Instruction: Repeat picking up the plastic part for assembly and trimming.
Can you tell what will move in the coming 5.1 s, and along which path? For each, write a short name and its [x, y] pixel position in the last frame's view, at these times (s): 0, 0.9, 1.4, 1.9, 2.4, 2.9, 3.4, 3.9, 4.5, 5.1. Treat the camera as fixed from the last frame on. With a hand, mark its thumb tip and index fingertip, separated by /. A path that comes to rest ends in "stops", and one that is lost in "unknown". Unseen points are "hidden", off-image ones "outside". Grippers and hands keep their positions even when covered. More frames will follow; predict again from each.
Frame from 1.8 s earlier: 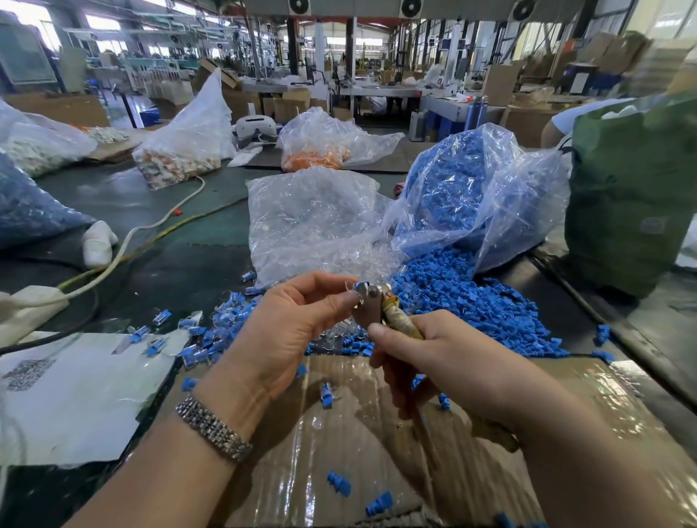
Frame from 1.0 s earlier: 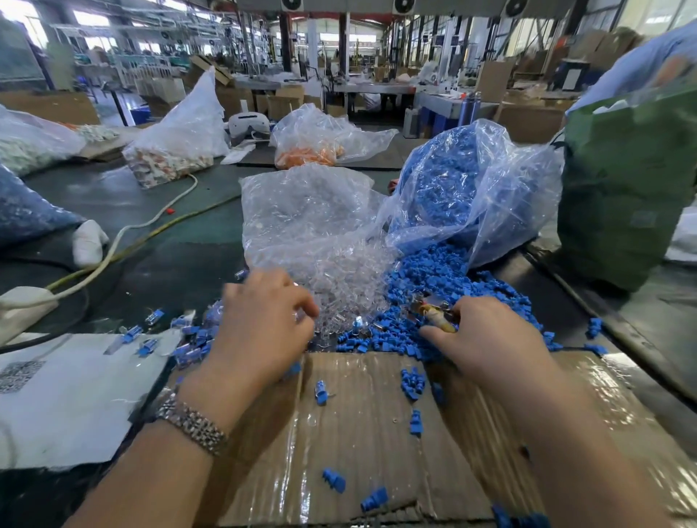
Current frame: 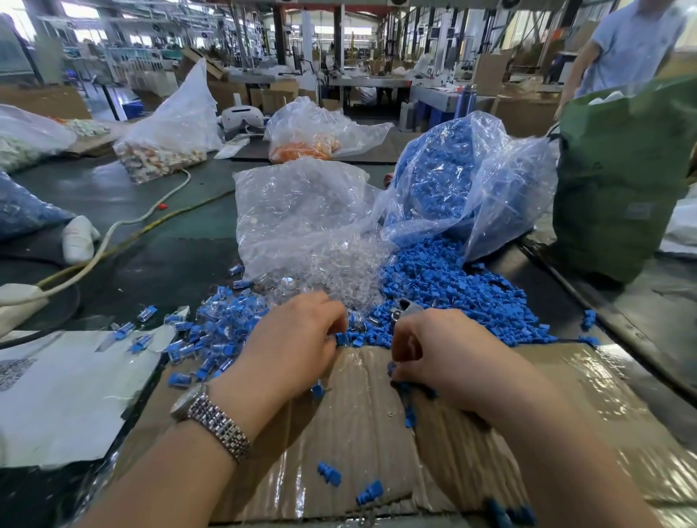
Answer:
cutting pliers with taped handle: [405, 309] [405, 309] [405, 309] [405, 309] [432, 340] [438, 313] [396, 314] [391, 313] [392, 311] [439, 314]
small clear plastic housing: hidden [359, 313] [360, 312] [362, 310] [356, 299] [336, 281] [339, 278] [344, 275] [347, 282] hidden
small blue plastic insert: [392, 369] [381, 312] [368, 307] [368, 305] [363, 294] [345, 277] [347, 272] [351, 270] [355, 279] hidden
left hand: [338, 328]/[347, 327] [354, 310]/[368, 309] [361, 309]/[377, 309] [361, 323]/[374, 310] [354, 308]/[368, 294] [336, 291]/[346, 278] [339, 288]/[350, 274] [340, 287]/[350, 272] [347, 290]/[357, 275] [317, 308]/[322, 310]
right hand: [388, 373]/[395, 363] [382, 316]/[388, 310] [371, 305]/[373, 300] [372, 305]/[370, 300] [409, 338]/[436, 314] [432, 331]/[450, 346] [369, 329]/[370, 358] [364, 327]/[368, 356] [357, 313]/[371, 365] [416, 321]/[458, 324]

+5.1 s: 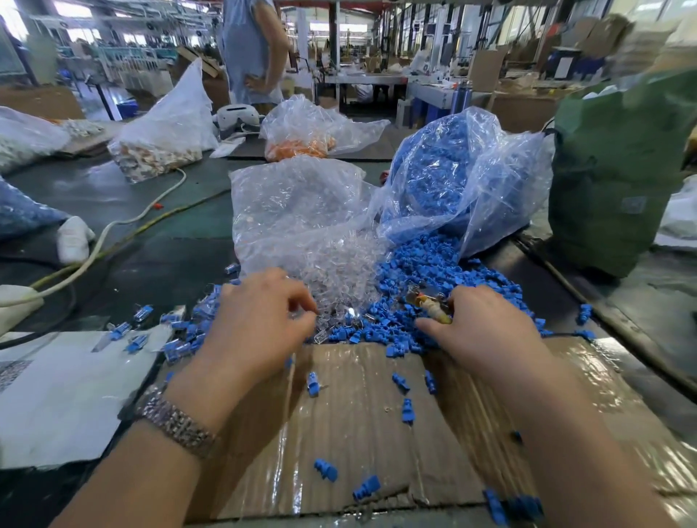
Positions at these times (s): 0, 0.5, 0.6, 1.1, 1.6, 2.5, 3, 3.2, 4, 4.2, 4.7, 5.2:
cutting pliers with taped handle: [435, 310] [422, 316] [420, 315] [405, 301] hidden hidden hidden hidden [427, 296] [391, 306] [386, 306] [384, 299]
small clear plastic housing: hidden hidden hidden [351, 315] [356, 312] [359, 302] [354, 293] [355, 294] [331, 273] [328, 269] [335, 272] [326, 268]
small blue plastic insert: hidden hidden hidden hidden hidden [362, 291] [361, 290] [360, 290] [339, 267] [336, 264] [343, 269] [333, 264]
left hand: [313, 305]/[318, 307] [331, 320]/[333, 321] [331, 320]/[333, 318] [347, 314]/[348, 303] [354, 327]/[352, 312] [354, 312]/[356, 294] [347, 301]/[363, 286] [348, 300]/[364, 287] [328, 284]/[337, 269] [325, 282]/[333, 265] [335, 283]/[339, 268] [329, 279]/[330, 264]
right hand: [412, 317]/[454, 320] [400, 330]/[437, 316] [395, 322]/[418, 302] [392, 346]/[380, 344] [394, 332]/[388, 332] [370, 294]/[368, 293] [369, 294]/[366, 294] [369, 296]/[365, 294] [409, 321]/[419, 339] [377, 333]/[387, 358] [366, 321]/[377, 352] [364, 305]/[376, 344]

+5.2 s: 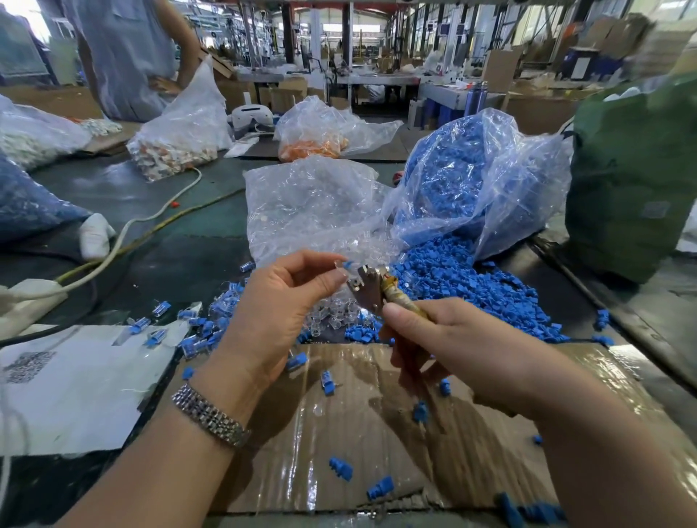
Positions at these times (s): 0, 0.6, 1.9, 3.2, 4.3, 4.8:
cutting pliers with taped handle: [399, 300] [441, 316] hidden [446, 312] [397, 312] [452, 302]
small clear plastic housing: hidden hidden [370, 306] [350, 282] [354, 284] hidden
small blue plastic insert: hidden hidden [395, 302] [359, 277] [361, 282] hidden
left hand: [344, 279]/[345, 264] [331, 318]/[326, 312] [366, 324]/[375, 308] [349, 297]/[354, 279] [354, 293]/[360, 279] [263, 288]/[268, 282]
right hand: [379, 306]/[390, 346] [422, 325]/[461, 320] [395, 305]/[398, 296] [437, 329]/[458, 339] [366, 312]/[384, 364] [430, 303]/[469, 329]

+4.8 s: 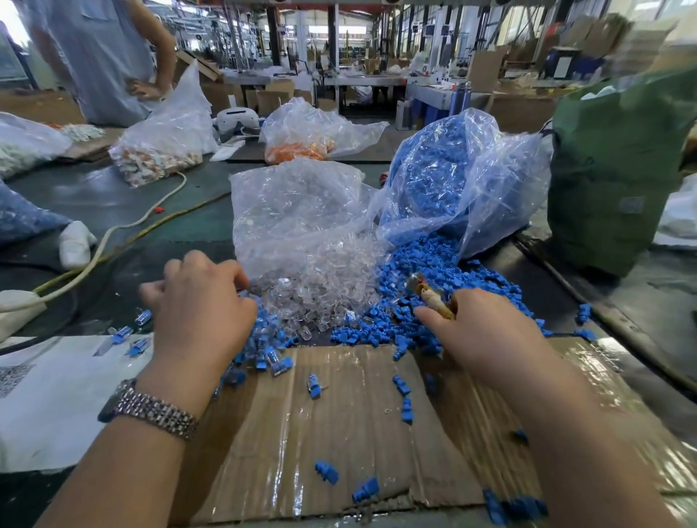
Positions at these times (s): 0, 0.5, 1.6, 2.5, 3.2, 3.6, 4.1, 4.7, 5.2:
cutting pliers with taped handle: [435, 302] [421, 320] hidden hidden [425, 329] [404, 308] [390, 312] [445, 287] [434, 316]
small clear plastic housing: hidden hidden [357, 305] [353, 294] [341, 285] [331, 274] [342, 284] hidden hidden
small blue plastic insert: hidden hidden [366, 297] [361, 296] [349, 282] [340, 270] [349, 281] hidden hidden
left hand: [245, 293]/[251, 287] [319, 321]/[303, 323] [354, 314]/[359, 302] [350, 308]/[362, 294] [338, 298]/[351, 280] [328, 285]/[337, 268] [343, 293]/[351, 277] [247, 290]/[251, 294] [336, 321]/[338, 311]
right hand: [413, 304]/[452, 328] [404, 331]/[446, 331] [369, 300]/[371, 297] [367, 298]/[366, 298] [422, 345]/[446, 329] [382, 330]/[383, 353] [361, 320]/[376, 364] [418, 285]/[451, 319] [412, 324]/[452, 326]

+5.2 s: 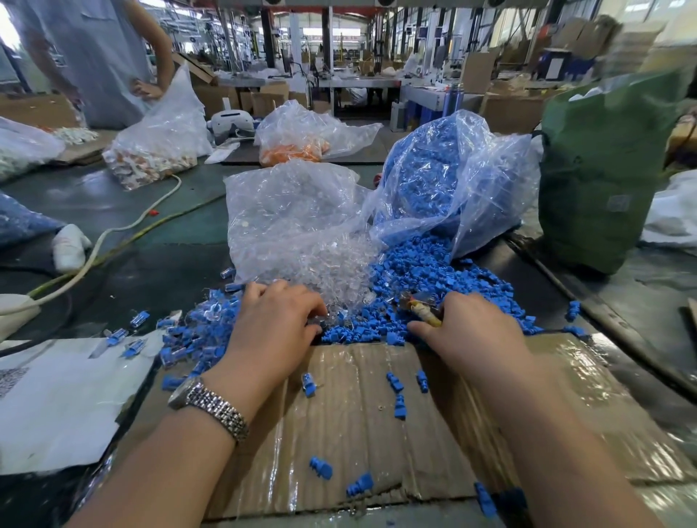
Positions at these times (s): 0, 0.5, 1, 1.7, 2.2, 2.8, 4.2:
cutting pliers with taped handle: [426, 314] hidden hidden hidden hidden [423, 311] [380, 313]
small clear plastic housing: hidden hidden [347, 306] [353, 293] [349, 293] [334, 286] [336, 288]
small blue plastic insert: hidden hidden hidden [364, 282] [358, 290] [342, 281] [343, 285]
left hand: [329, 320]/[332, 310] [319, 304]/[322, 301] [340, 320]/[347, 303] [344, 295]/[359, 287] [348, 302]/[361, 290] [330, 295]/[342, 287] [336, 298]/[345, 286]
right hand: [404, 321]/[443, 323] [385, 322]/[386, 315] [384, 305]/[386, 309] [372, 281]/[370, 283] [361, 292]/[361, 295] [419, 329]/[445, 340] [356, 326]/[367, 364]

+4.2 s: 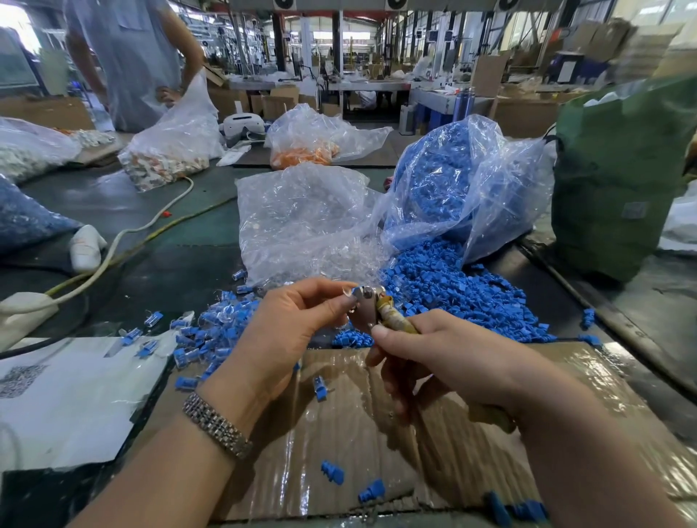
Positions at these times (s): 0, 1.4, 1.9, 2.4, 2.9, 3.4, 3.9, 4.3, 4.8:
cutting pliers with taped handle: [393, 319] [429, 320] [434, 334] [440, 350] [448, 370] [444, 356] [441, 343] [437, 307] [391, 317]
small clear plastic housing: hidden hidden hidden [359, 317] [364, 311] [364, 314] [352, 300] [340, 290] [344, 288]
small blue plastic insert: hidden hidden hidden hidden [379, 300] [370, 311] [362, 300] [348, 286] [351, 284]
left hand: [349, 304]/[358, 292] [331, 315]/[307, 323] [334, 318]/[327, 315] [359, 326]/[358, 319] [363, 318]/[377, 316] [361, 321]/[372, 312] [350, 309]/[361, 299] [338, 297]/[348, 286] [344, 295]/[354, 285]
right hand: [370, 332]/[379, 370] [411, 333]/[446, 325] [392, 321]/[402, 312] [398, 323]/[399, 325] [385, 303]/[385, 300] [373, 311]/[375, 314] [404, 324]/[439, 307] [431, 322]/[451, 340] [375, 340]/[374, 368]

